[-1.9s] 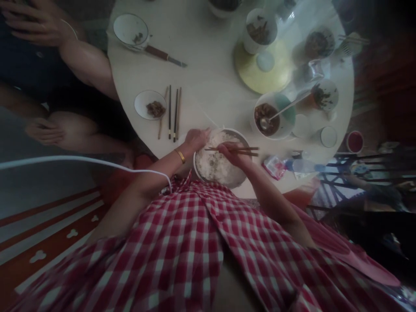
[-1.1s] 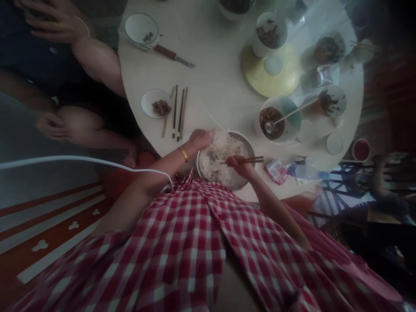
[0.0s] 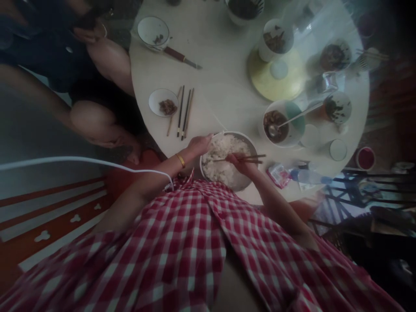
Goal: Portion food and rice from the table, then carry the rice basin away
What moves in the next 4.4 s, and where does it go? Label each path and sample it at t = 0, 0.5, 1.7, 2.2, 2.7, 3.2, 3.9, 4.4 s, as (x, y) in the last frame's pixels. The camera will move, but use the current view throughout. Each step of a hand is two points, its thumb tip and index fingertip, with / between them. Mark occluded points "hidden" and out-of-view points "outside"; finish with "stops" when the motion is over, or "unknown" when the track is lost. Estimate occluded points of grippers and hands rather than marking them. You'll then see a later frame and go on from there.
pair of brown wooden chopsticks: (242, 159) (223, 144) (250, 144) (238, 153) (254, 162) (236, 136) (257, 163) (234, 143)
right hand: (228, 155)/(228, 163) (209, 147)/(211, 154) (240, 136)/(232, 143) (228, 144)/(225, 153) (240, 155)/(233, 159) (226, 130)/(224, 141) (242, 153)/(235, 162) (223, 140)/(225, 148)

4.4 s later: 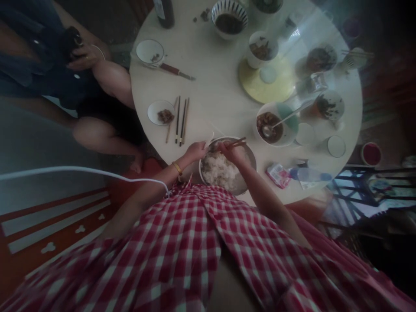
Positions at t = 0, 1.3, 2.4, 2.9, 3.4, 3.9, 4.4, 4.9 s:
pair of brown wooden chopsticks: (230, 146) (228, 149) (233, 172) (259, 159) (246, 169) (234, 180) (258, 148) (262, 151)
right hand: (219, 143)/(221, 152) (214, 148)/(217, 156) (220, 162)/(218, 164) (246, 151)/(242, 156) unknown

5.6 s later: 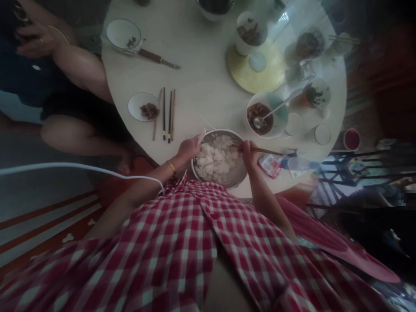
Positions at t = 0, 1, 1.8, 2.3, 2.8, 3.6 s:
pair of brown wooden chopsticks: (257, 149) hidden (221, 132) (238, 134) (239, 138) (242, 139)
left hand: (198, 144)/(201, 136) (192, 147)/(193, 143) (200, 138)/(201, 139) stops

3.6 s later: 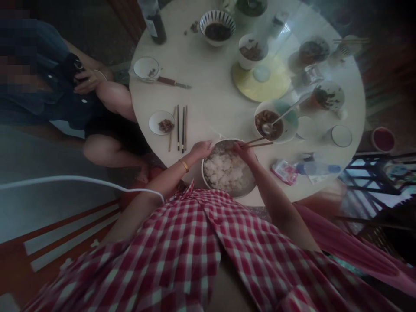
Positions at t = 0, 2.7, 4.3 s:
pair of brown wooden chopsticks: (251, 145) (247, 159) (232, 153)
left hand: (213, 146)/(212, 145) (203, 147)/(207, 140) (203, 148)/(206, 141)
right hand: (231, 141)/(232, 149) (236, 151)/(232, 157) (219, 148)/(219, 157)

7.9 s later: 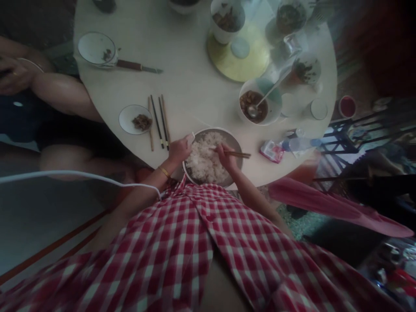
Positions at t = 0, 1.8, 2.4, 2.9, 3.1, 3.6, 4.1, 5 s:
pair of brown wooden chopsticks: (231, 153) (239, 140) (232, 136) (227, 134) (224, 134) (240, 144) (229, 145) (238, 153)
metal basin of rice: (213, 159) (212, 158) (213, 159) (212, 159) (212, 159) (214, 159) (205, 157) (203, 149)
left hand: (190, 142)/(191, 135) (191, 142)/(191, 135) (191, 142)/(191, 135) (191, 140)/(193, 136) (191, 140)/(193, 136) (190, 140)/(192, 137) (188, 137)/(190, 133) (186, 133)/(179, 138)
right hand: (219, 143)/(218, 153) (224, 134)/(222, 144) (218, 129)/(218, 139) (207, 130)/(211, 139) (205, 131)/(208, 140) (219, 136)/(220, 146) (218, 141)/(218, 142) (232, 148)/(230, 144)

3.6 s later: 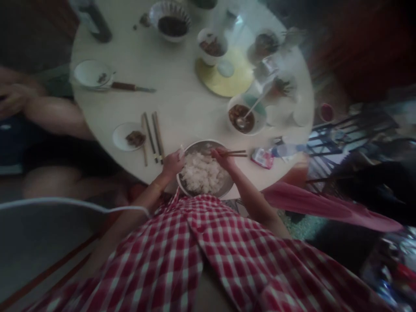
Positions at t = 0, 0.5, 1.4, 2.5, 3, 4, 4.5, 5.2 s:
pair of brown wooden chopsticks: (229, 153) (219, 156) (228, 162) (227, 156) (218, 165) (229, 158) (214, 175) (217, 157)
metal basin of rice: (206, 170) (197, 169) (195, 160) (202, 165) stops
left hand: (181, 153)/(183, 150) (179, 151)/(181, 146) (177, 146)/(170, 152) (184, 145)/(182, 142) (184, 147)/(181, 145) (184, 146)/(182, 144) (180, 152)/(177, 151) (181, 153)/(180, 150)
right hand: (209, 148)/(211, 157) (209, 152)/(209, 153) (222, 158)/(220, 154) (221, 151)/(218, 154) (207, 163)/(204, 166) (222, 153)/(222, 158) (207, 170)/(205, 175) (207, 155)/(206, 160)

